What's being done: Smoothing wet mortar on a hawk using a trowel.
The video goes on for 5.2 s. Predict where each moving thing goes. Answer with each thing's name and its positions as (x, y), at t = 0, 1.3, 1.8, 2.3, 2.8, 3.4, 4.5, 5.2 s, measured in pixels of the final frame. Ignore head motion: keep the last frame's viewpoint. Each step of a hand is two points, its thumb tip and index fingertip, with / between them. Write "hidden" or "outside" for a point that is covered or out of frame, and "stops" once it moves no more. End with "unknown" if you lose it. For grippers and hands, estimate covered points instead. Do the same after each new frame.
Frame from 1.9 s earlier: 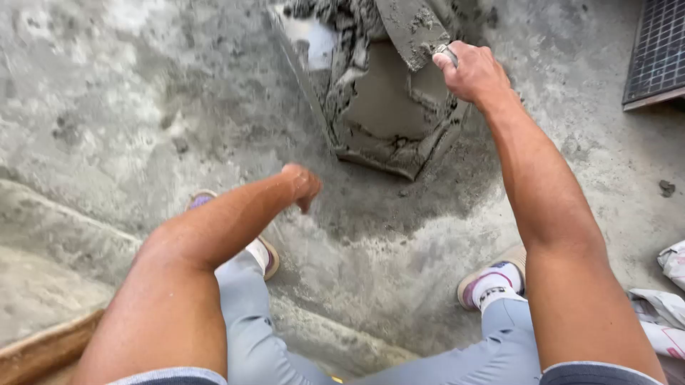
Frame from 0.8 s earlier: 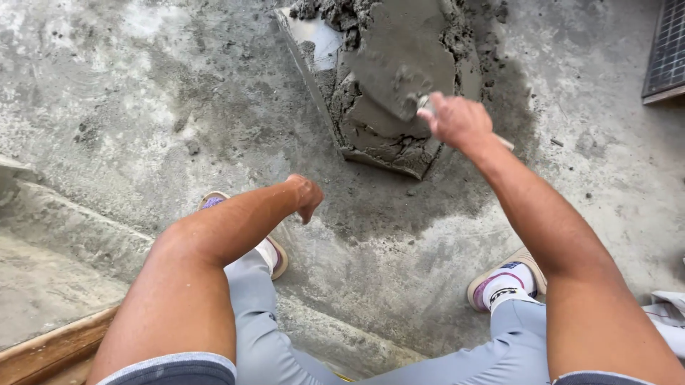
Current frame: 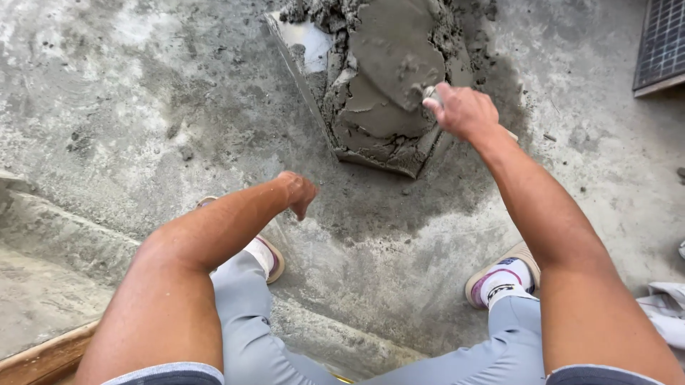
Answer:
pointed masonry trowel: (407, 73) (426, 70) (417, 132) (432, 43) (398, 55) (390, 128) (371, 129) (499, 121)
left hand: (297, 222)/(300, 201) (300, 222)/(304, 197) (297, 222)/(306, 196) (305, 219)/(309, 194) (286, 234)/(293, 208) (292, 225)/(296, 203) (291, 226)/(294, 206) (290, 223)/(289, 210)
right hand: (428, 103)/(444, 105) (436, 105)/(443, 112) (430, 173)/(442, 178) (442, 82)/(457, 90) (422, 85)/(436, 93) (423, 141)/(437, 134) (400, 144)/(414, 142) (526, 149)/(544, 164)

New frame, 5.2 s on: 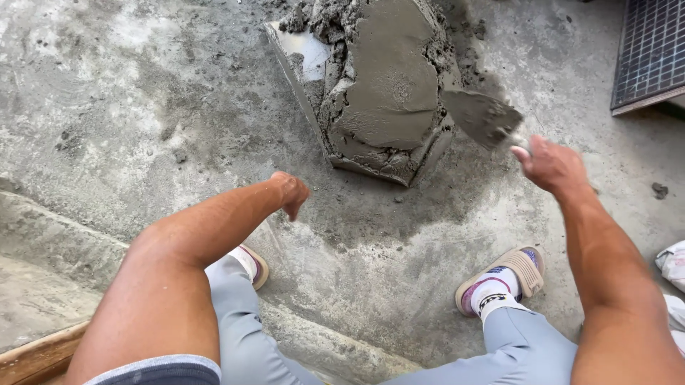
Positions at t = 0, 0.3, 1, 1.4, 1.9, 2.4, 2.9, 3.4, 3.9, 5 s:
pointed masonry trowel: (490, 122) (351, 122) (450, 87) (436, 118) (392, 98) (462, 27) (366, 126) (399, 20) (396, 130) (409, 42)
left hand: (287, 222)/(286, 209) (293, 227)/(295, 204) (291, 221)/(297, 196) (290, 218)/(295, 195) (293, 220)/(299, 194) (290, 221)/(295, 201) (297, 221)/(303, 196) (292, 219)/(298, 198) (290, 218)/(296, 195) (292, 216)/(291, 199)
right hand: (517, 148)/(534, 163) (383, 135)/(396, 133) (474, 118)/(491, 126) (466, 140)/(480, 146) (433, 109)/(448, 109) (474, 47)/(489, 68) (401, 132)/(414, 126) (427, 44)/(454, 51) (437, 137)/(453, 134) (440, 63)/(469, 72)

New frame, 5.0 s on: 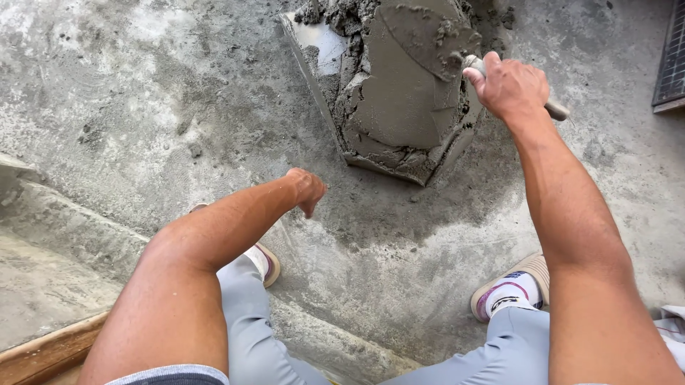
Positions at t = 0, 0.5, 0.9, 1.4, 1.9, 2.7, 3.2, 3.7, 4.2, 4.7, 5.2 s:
pointed masonry trowel: (437, 45) (475, 60) (447, 138) (443, 98) (446, 62) (519, 26) (444, 40) (394, 129) (420, 74) (435, 49) (401, 116)
right hand: (469, 68)/(499, 78) (492, 95)/(517, 103) (489, 148)/(509, 144) (483, 109)/(507, 111) (483, 82)/(510, 88) (538, 52)/(543, 71) (468, 60)/(488, 77) (433, 142)/(449, 140) (445, 100)/(470, 107) (459, 78)/(474, 88) (439, 133)/(457, 136)

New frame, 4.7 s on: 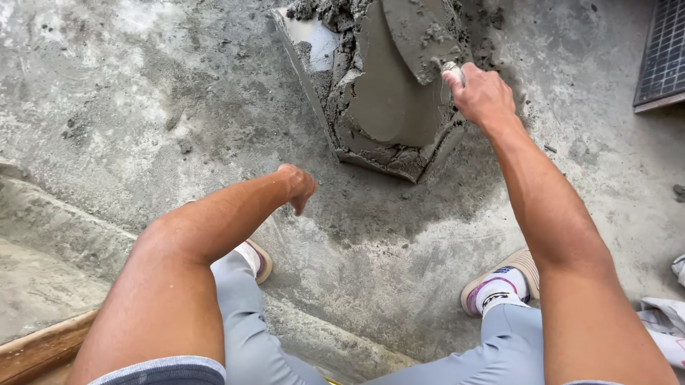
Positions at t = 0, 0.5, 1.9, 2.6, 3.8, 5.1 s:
pointed masonry trowel: (426, 45) (393, 111) (405, 104) (392, 143) (415, 42) (359, 169)
right hand: (450, 74)/(464, 84) (430, 129)/(448, 132) (437, 124)/(455, 130) (425, 158)/(442, 160) (438, 75)/(455, 86) (395, 178)/(408, 174)

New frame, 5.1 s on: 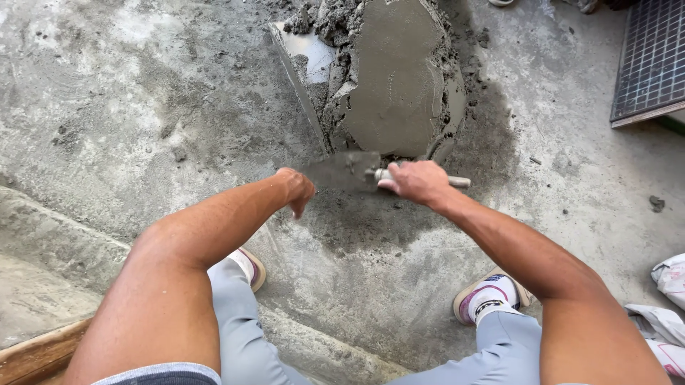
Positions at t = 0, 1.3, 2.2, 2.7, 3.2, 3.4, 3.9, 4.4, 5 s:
pointed masonry trowel: (353, 172) (407, 91) (385, 178) (431, 41) (428, 52) (414, 59) (384, 102) (419, 78) (445, 67)
right hand: (389, 181)/(401, 177) (434, 115)/(451, 125) (427, 192)/(439, 183) (455, 85)/(461, 87) (449, 90)/(456, 93) (438, 97)/(447, 101) (418, 130)/(427, 128) (449, 119)/(459, 120) (467, 108)/(473, 106)

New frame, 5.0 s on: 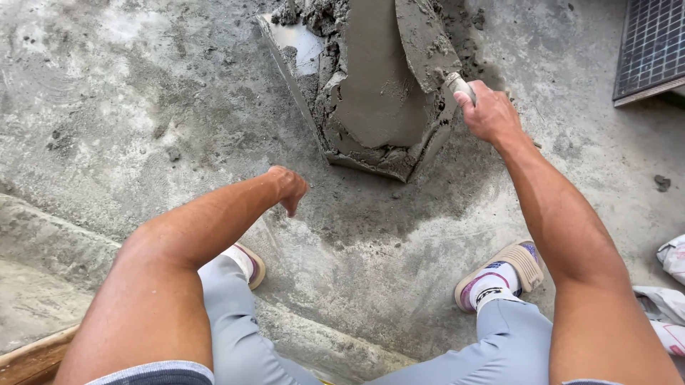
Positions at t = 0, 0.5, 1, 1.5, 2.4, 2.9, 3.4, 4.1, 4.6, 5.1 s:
pointed masonry trowel: (432, 53) (391, 114) (397, 111) (434, 69) (421, 43) (399, 66) (358, 137) (394, 101) (395, 89) (389, 59)
right hand: (456, 94)/(463, 92) (427, 145)/(436, 138) (436, 147)/(446, 138) (462, 105)/(472, 105) (442, 87)/(454, 95) (427, 105)/(438, 110) (401, 161)/(410, 157) (433, 129)/(443, 127) (429, 132)/(445, 131) (420, 98)/(431, 100)

